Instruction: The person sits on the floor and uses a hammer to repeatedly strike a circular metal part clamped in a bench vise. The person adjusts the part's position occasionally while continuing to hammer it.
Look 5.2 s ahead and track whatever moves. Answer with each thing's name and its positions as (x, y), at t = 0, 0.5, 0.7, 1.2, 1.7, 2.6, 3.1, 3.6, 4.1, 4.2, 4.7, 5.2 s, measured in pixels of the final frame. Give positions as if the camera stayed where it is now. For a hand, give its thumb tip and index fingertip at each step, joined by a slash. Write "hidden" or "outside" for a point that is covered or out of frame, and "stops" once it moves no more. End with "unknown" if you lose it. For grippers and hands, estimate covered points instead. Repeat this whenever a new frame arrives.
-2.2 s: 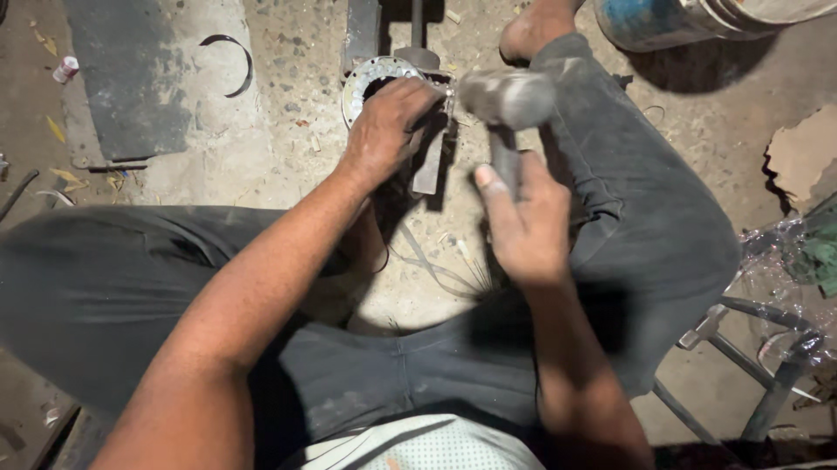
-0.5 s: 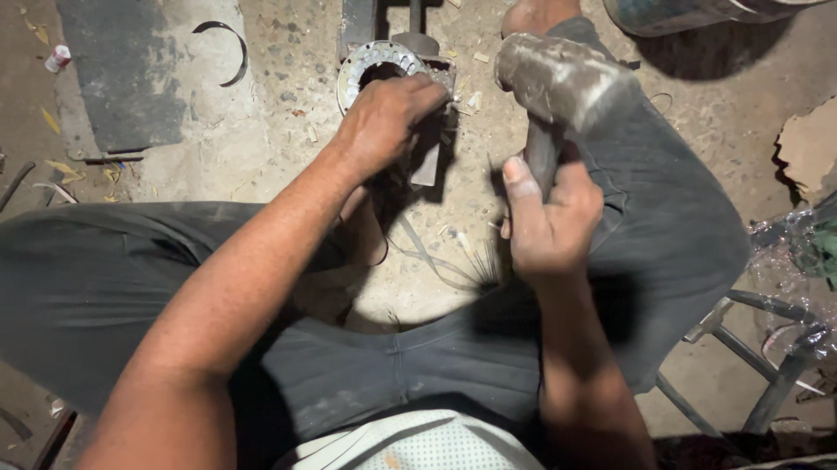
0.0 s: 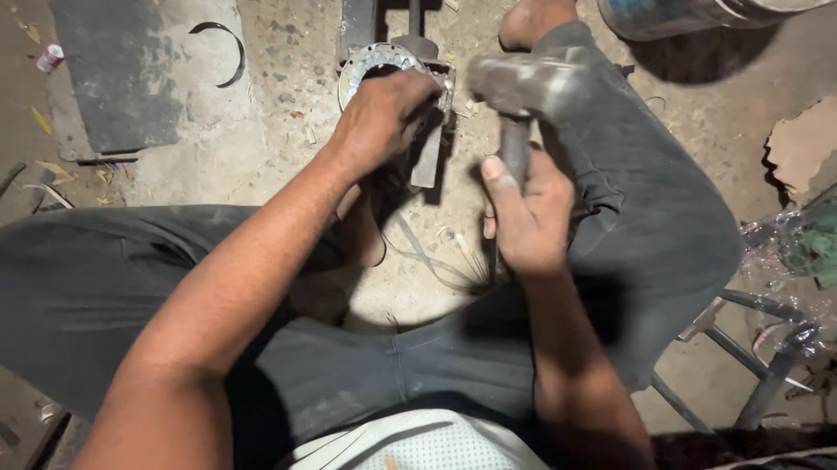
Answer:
steel sledge hammer: (517, 120) (537, 122) (536, 119) (545, 119) (530, 126) (476, 109) (523, 119) (471, 112) (477, 108) (516, 126) (531, 120) (499, 121)
slotted circular metal stator: (377, 76) (388, 102) (390, 98) (377, 94) stops
thin metal punch: hidden (368, 52) (372, 64) (363, 51) (388, 46) (430, 75) (422, 69) (419, 69) (417, 68) (417, 68) (428, 85) (434, 84)
left hand: (426, 110)/(433, 87) (375, 78)/(353, 36) (375, 80)/(350, 56) (360, 33)/(364, 56) (405, 66)/(400, 57) (403, 88)/(426, 67) (410, 91)/(421, 73) (405, 98)/(429, 73) (405, 98)/(431, 68) (419, 91)/(418, 73) (416, 110)/(418, 91) (410, 110)/(431, 84)
right hand: (492, 163)/(491, 179) (508, 155)/(497, 170) (508, 155)/(498, 171) (511, 154)/(506, 174) (499, 163)/(492, 174) (457, 152)/(477, 161) (497, 155)/(494, 168) (458, 157)/(477, 160) (459, 145)/(485, 152) (490, 158)/(495, 171) (506, 158)/(508, 174) (479, 160)/(500, 169)

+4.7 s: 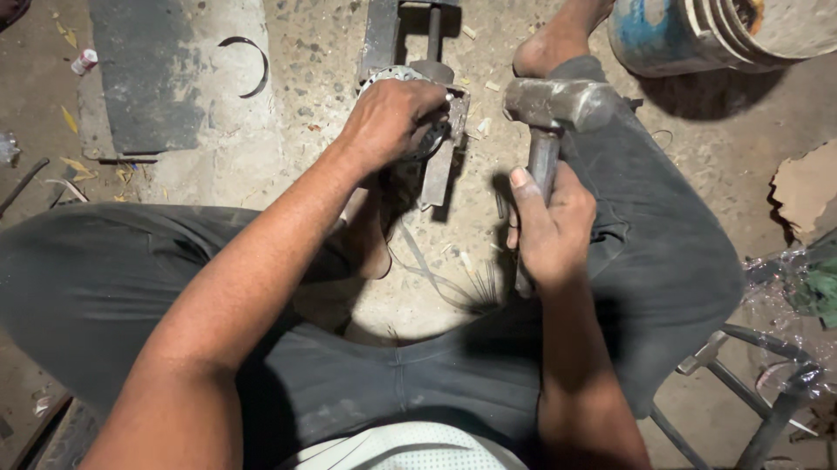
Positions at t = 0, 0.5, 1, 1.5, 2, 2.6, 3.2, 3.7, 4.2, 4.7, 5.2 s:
steel sledge hammer: (545, 138) (514, 139) (531, 135) (565, 140) (518, 143) (526, 153) (548, 131) (564, 97) (557, 125) (542, 117) (613, 145)
slotted circular metal stator: (400, 108) (400, 108) (400, 108) (400, 108) (400, 108) (400, 108) (407, 128) (389, 146) stops
metal vise with T-handle: (421, 73) (421, 73) (421, 73) (421, 73) (421, 73) (421, 73) (421, 73) (421, 73) (403, 69) (411, 46) (436, 39)
thin metal punch: (445, 99) (450, 99) (443, 91) (440, 93) (440, 90) (438, 53) hidden hidden (367, 126) (399, 121) (370, 58)
left hand: (432, 122)/(435, 105) (426, 123)/(448, 99) (433, 106)/(439, 93) (438, 112)/(428, 102) (438, 114)/(435, 100) (434, 86)/(439, 62) (376, 68)/(371, 51) (372, 104)/(327, 90) (376, 127)/(351, 124) (402, 128)/(389, 120) (386, 68)/(376, 79)
right hand: (519, 174)/(520, 189) (493, 175)/(512, 184) (502, 165)/(512, 181) (527, 176)/(532, 188) (494, 172)/(514, 185) (500, 174)/(496, 190) (521, 150)/(521, 166) (538, 115)/(538, 132) (525, 144)/(528, 157) (500, 146)/(501, 167) (576, 157)/(572, 174)

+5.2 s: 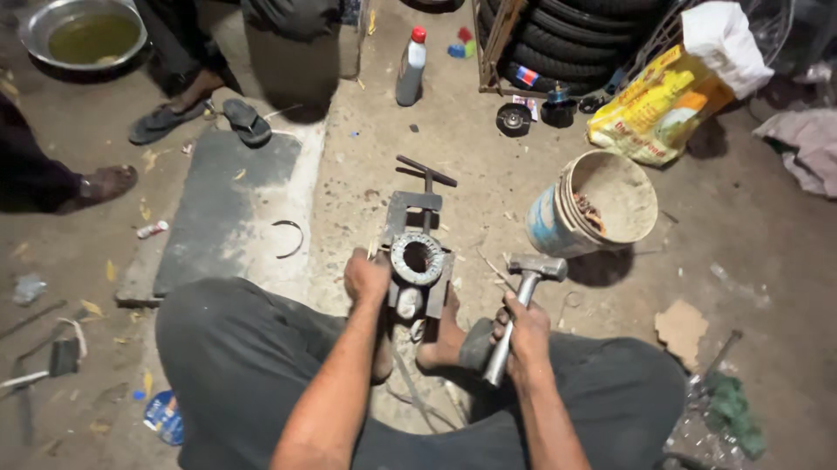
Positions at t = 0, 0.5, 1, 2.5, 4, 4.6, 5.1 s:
steel sledge hammer: (527, 289) (511, 284) (531, 294) (535, 300) (454, 277) (476, 286) (469, 275)
metal vise with T-handle: (417, 239) (411, 237) (389, 242) (395, 256) stops
thin metal punch: (373, 249) hidden hidden hidden (422, 272) stops
left hand: (383, 255)/(373, 263) (378, 268)/(370, 281) (371, 280)/(361, 283) (413, 271)/(408, 264) (413, 278)/(417, 273) (420, 287)/(420, 274) (423, 287)/(422, 274)
right hand: (508, 296)/(508, 308) (491, 293)/(494, 305) (512, 295)/(508, 307) (515, 303)/(513, 316) (446, 293)/(452, 296) (462, 304)/(463, 313) (460, 296)/(464, 301)

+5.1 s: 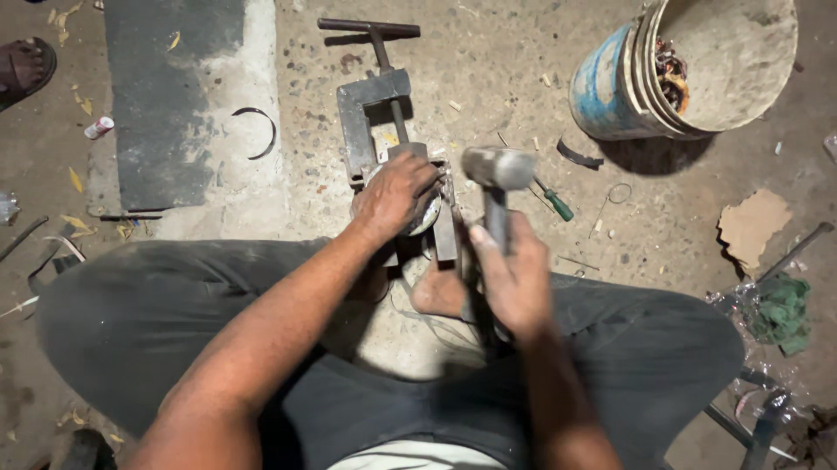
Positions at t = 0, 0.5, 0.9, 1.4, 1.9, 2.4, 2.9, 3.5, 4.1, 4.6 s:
steel sledge hammer: (494, 196) (511, 212) (521, 209) (483, 208) (478, 212) (529, 214) (517, 217) (497, 226) (526, 211) (523, 208)
thin metal punch: (439, 171) (435, 169) (438, 170) hidden hidden hidden hidden hidden hidden (394, 165)
left hand: (436, 189)/(435, 171) (432, 173)/(428, 163) (441, 188)/(435, 176) (433, 201)/(442, 181) (434, 201)/(440, 188) (435, 183)/(421, 171) (430, 206)/(443, 187) (425, 208)/(444, 189) (403, 159)/(387, 138) (389, 178)/(376, 161)
right hand: (479, 230)/(484, 231) (490, 234)/(490, 241) (499, 229)/(495, 239) (475, 231)/(485, 232) (472, 236)/(480, 237) (507, 232)/(497, 240) (494, 246)/(496, 238) (484, 249)/(491, 244) (503, 230)/(495, 239) (501, 226)/(498, 242)

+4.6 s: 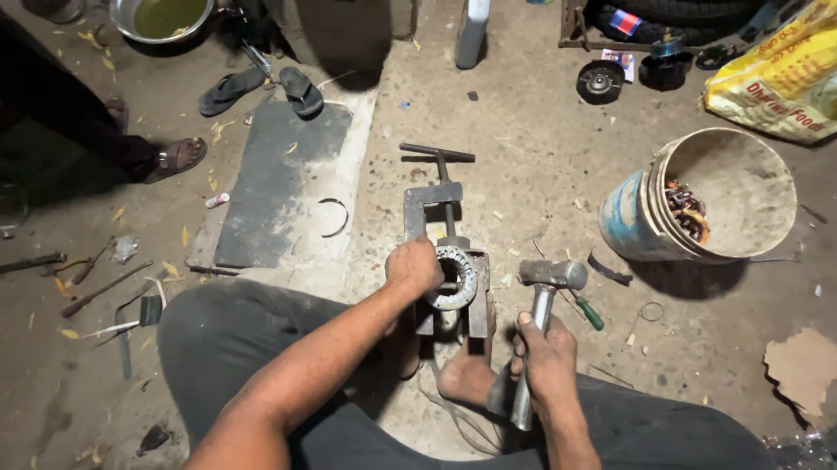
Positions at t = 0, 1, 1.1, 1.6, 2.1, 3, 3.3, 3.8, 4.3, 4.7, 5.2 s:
steel sledge hammer: (544, 300) (538, 308) (533, 307) (535, 298) (566, 296) (537, 296) (513, 292) (508, 293) (545, 296) (546, 295) (545, 303)
thin metal punch: (437, 257) (461, 246) (466, 249) (478, 270) (481, 270) (476, 262) (483, 272) hidden hidden hidden (451, 247)
left hand: (432, 267)/(422, 252) (463, 258)/(461, 251) (467, 265)/(464, 256) (464, 283)/(477, 264) (465, 285)/(478, 267) (471, 279)/(475, 265) (466, 285)/(481, 268) (470, 285)/(478, 270) (441, 263)/(438, 243) (436, 261)/(415, 247) (452, 234)/(452, 233)
right hand: (524, 313)/(521, 328) (517, 321)/(514, 329) (511, 323)/(508, 331) (512, 315)/(511, 324) (524, 312)/(521, 323) (517, 318)/(517, 325) (502, 314)/(507, 324) (500, 311)/(505, 317) (525, 309)/(518, 322) (525, 312)/(522, 326) (523, 317)/(518, 330)

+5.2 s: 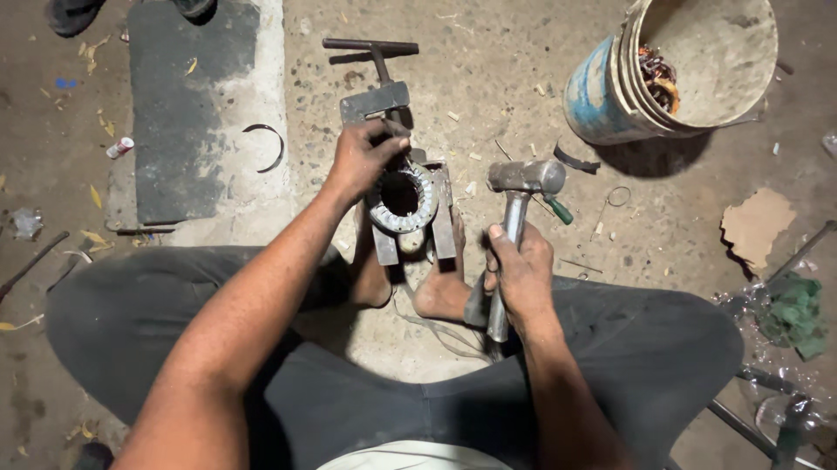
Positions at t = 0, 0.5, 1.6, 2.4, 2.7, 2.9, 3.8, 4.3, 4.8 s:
steel sledge hammer: (517, 208) (499, 203) (520, 193) (525, 202) (562, 203) (462, 192) (523, 222) (514, 202) (579, 241)
thin metal punch: (407, 157) (430, 171) (437, 172) (430, 171) (434, 175) (435, 177) (441, 184) (436, 172) (443, 193)
left hand: (405, 141)/(405, 139) (420, 177)/(427, 159) (428, 184)/(433, 172) (431, 181)/(423, 175) (430, 186)/(431, 174) (429, 189)/(434, 175) (432, 196)/(437, 184) (435, 187)/(432, 179) (436, 205)/(440, 192)
right hand: (493, 228)/(490, 242) (481, 227)/(482, 236) (487, 220)/(485, 224) (504, 221)/(498, 232) (512, 226)/(509, 228) (460, 217)/(467, 226) (479, 237)/(482, 237) (493, 225)/(487, 234) (523, 256)/(528, 248)

